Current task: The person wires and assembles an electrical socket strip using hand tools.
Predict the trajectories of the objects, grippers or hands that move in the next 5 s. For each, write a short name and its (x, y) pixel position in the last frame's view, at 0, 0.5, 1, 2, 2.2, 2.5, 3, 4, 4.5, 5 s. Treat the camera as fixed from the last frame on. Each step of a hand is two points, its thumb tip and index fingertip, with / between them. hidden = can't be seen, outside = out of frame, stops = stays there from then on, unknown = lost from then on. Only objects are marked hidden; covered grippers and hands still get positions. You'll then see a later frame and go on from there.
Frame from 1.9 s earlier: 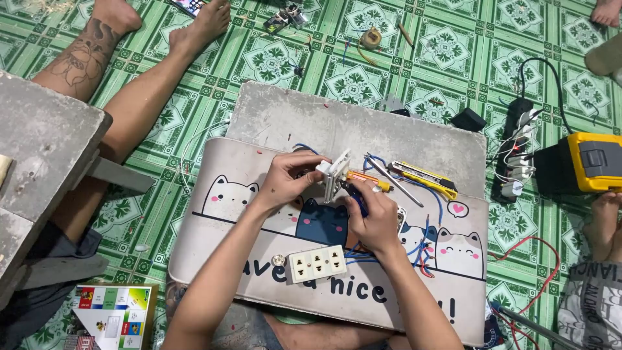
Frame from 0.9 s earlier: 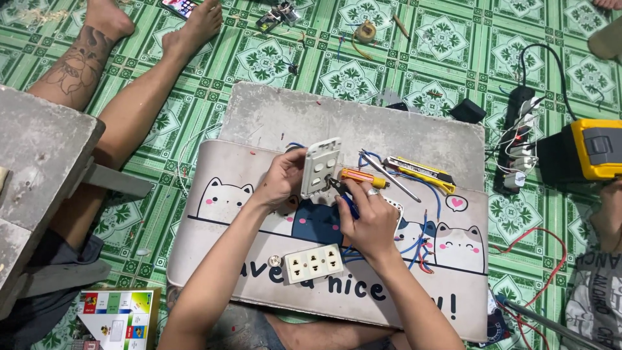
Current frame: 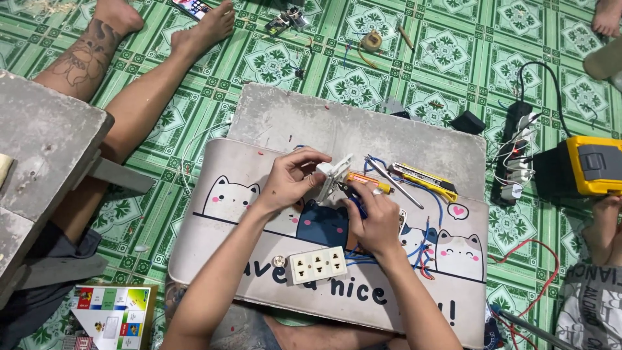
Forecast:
white switch plate: (334, 178) (341, 167) (333, 185) (331, 176) (336, 185) (334, 174) (318, 169) (334, 187) stops
blue-handled pliers: (354, 197) (360, 194) (354, 200) (355, 198) (368, 189) (375, 181) (350, 200) (354, 208) (352, 205) (351, 202)
left hand: (330, 176)/(331, 158) (318, 165)/(327, 152) (321, 169)/(332, 165) (319, 169)/(330, 166) (327, 182)/(334, 167) (316, 167)/(326, 169) (302, 150)/(308, 148) (326, 171)/(330, 171) (329, 171)/(332, 169) (329, 166)/(332, 164)
right hand: (345, 198)/(349, 183) (351, 197)/(359, 183) (353, 193)/(343, 187) (345, 202)/(354, 184) (364, 187)/(356, 182) (375, 180)/(365, 175) (340, 197)/(346, 179) (341, 205)/(354, 182) (342, 203)/(356, 182) (342, 200)/(357, 180)

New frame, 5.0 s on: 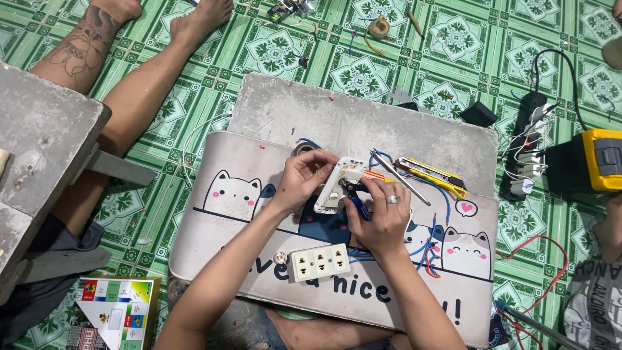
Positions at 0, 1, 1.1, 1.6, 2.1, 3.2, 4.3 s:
white switch plate: (338, 185) (340, 179) (341, 172) (341, 188) (342, 207) (341, 201) (341, 177)
blue-handled pliers: (356, 199) (355, 196) (358, 193) (368, 207) (366, 223) (366, 216) (356, 199)
left hand: (333, 162)/(337, 160) (336, 166)/(334, 157) (338, 169)/(334, 158) (324, 175)/(327, 164) (335, 186)/(341, 179) (329, 182)/(339, 171) (331, 165)/(333, 159)
right hand: (346, 198)/(363, 177) (349, 194)/(358, 178) (351, 196)/(358, 183) (358, 208)/(370, 187) (358, 235)/(365, 210) (360, 221)/(369, 197) (345, 198)/(359, 182)

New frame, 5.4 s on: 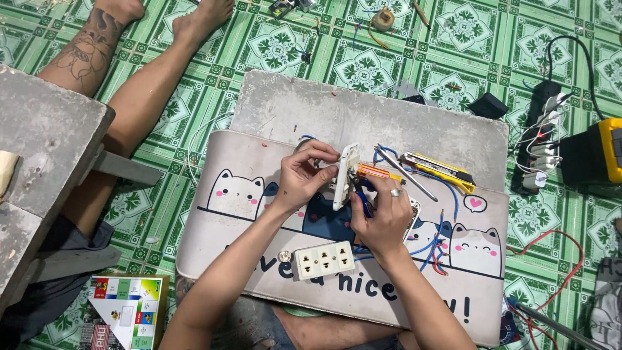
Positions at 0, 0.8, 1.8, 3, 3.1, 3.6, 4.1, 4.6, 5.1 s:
white switch plate: (344, 176) (345, 177) (349, 164) (349, 161) (346, 162) (345, 164) (348, 178) (351, 177) (352, 156)
left hand: (337, 165)/(336, 156) (341, 171)/(340, 157) (341, 169)/(341, 144) (337, 169)/(339, 148) (331, 163)/(335, 145) (331, 162)/(328, 154) (333, 175)/(348, 146) (350, 197)/(356, 147) (328, 166)/(339, 196)
right hand: (350, 192)/(365, 174) (354, 189)/(366, 178) (362, 194)/(373, 178) (364, 194)/(378, 179) (361, 195)/(374, 181) (359, 194)/(371, 182) (361, 197)/(372, 180) (359, 196)/(369, 182) (362, 195)/(374, 181)

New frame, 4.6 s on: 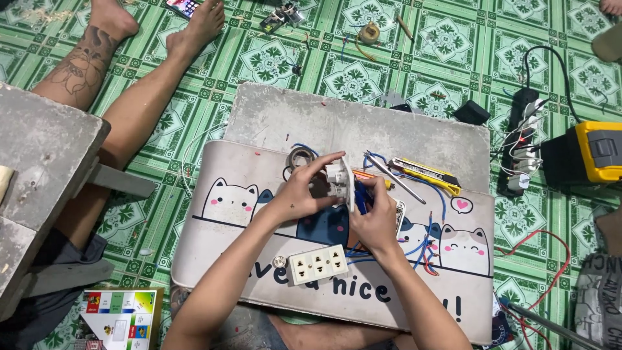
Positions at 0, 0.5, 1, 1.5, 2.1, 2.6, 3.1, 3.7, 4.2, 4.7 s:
white switch plate: (341, 182) (342, 162) (331, 177) (353, 176) (316, 181) (348, 179) (323, 184) (332, 173) (335, 174) (347, 176)
blue-handled pliers: (362, 195) (359, 191) (355, 196) (370, 187) (343, 203) (366, 192) (348, 195) (353, 202) (356, 202) (367, 188)
left hand: (341, 201)/(345, 152) (319, 171)/(330, 200) (321, 183)/(333, 147) (345, 211)/(325, 140) (307, 147)/(317, 144) (341, 213)/(337, 213) (314, 166)/(316, 163) (336, 190)/(341, 163) (341, 195)/(340, 153) (348, 212)/(325, 140)
right hand: (350, 200)/(359, 186) (353, 200)/(364, 186) (347, 205)/(354, 188) (362, 196)/(375, 182) (343, 209)/(347, 195) (359, 198)/(370, 186) (347, 206)/(353, 187) (351, 208)/(360, 192) (352, 211)/(357, 194) (361, 197)/(373, 183)

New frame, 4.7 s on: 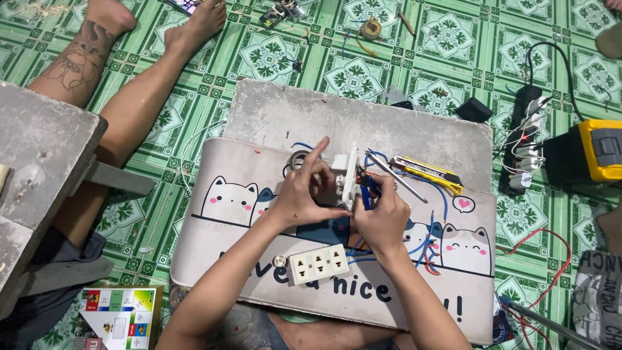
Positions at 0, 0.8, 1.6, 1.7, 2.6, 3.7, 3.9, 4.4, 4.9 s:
white switch plate: (347, 176) (327, 175) (339, 179) (332, 180) (343, 174) (324, 182) (310, 188) (351, 184) (334, 184)
blue-handled pliers: (366, 188) (353, 202) (363, 189) (357, 191) (366, 191) (347, 200) (339, 211) (367, 201) (353, 198)
left hand: (348, 212)/(324, 139) (311, 180)/(321, 133) (348, 206)/(325, 193) (339, 200)/(330, 182) (349, 202)/(331, 193) (318, 183)/(319, 151) (302, 146)/(307, 141) (349, 205)/(339, 199) (341, 207)/(326, 180)
right hand: (361, 197)/(373, 182) (348, 212)/(352, 194) (353, 197)/(365, 183) (351, 199)/(361, 186) (360, 201)/(367, 187) (345, 208)/(348, 191) (339, 216)/(339, 200) (354, 201)/(365, 189) (346, 208)/(353, 190)

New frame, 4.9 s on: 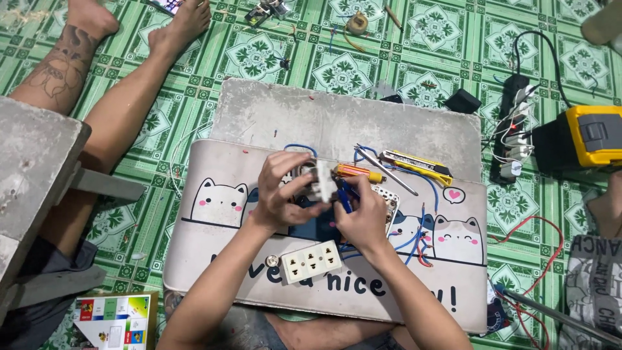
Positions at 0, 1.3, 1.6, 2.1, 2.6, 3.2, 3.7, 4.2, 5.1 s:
white switch plate: (324, 181) (306, 181) (329, 165) (338, 172) (326, 180) (328, 175) (319, 177) (312, 177) (332, 174)
blue-handled pliers: (345, 194) (337, 200) (354, 194) (358, 192) (350, 191) (349, 200) (347, 189) (342, 194) (356, 184)
left hand: (331, 203)/(315, 177) (291, 156)/(297, 156) (306, 164)/(308, 135) (328, 200)/(320, 139) (334, 201)/(319, 173) (320, 193)/(319, 164) (321, 184)/(299, 175) (306, 175)/(309, 159) (333, 195)/(327, 169)
right hand: (339, 204)/(344, 186) (340, 204)/(339, 190) (349, 202)/(354, 185) (352, 199)/(358, 185) (341, 196)/(349, 182) (344, 205)/(348, 188) (345, 196)/(350, 181) (340, 201)/(342, 185) (349, 190)/(358, 177)

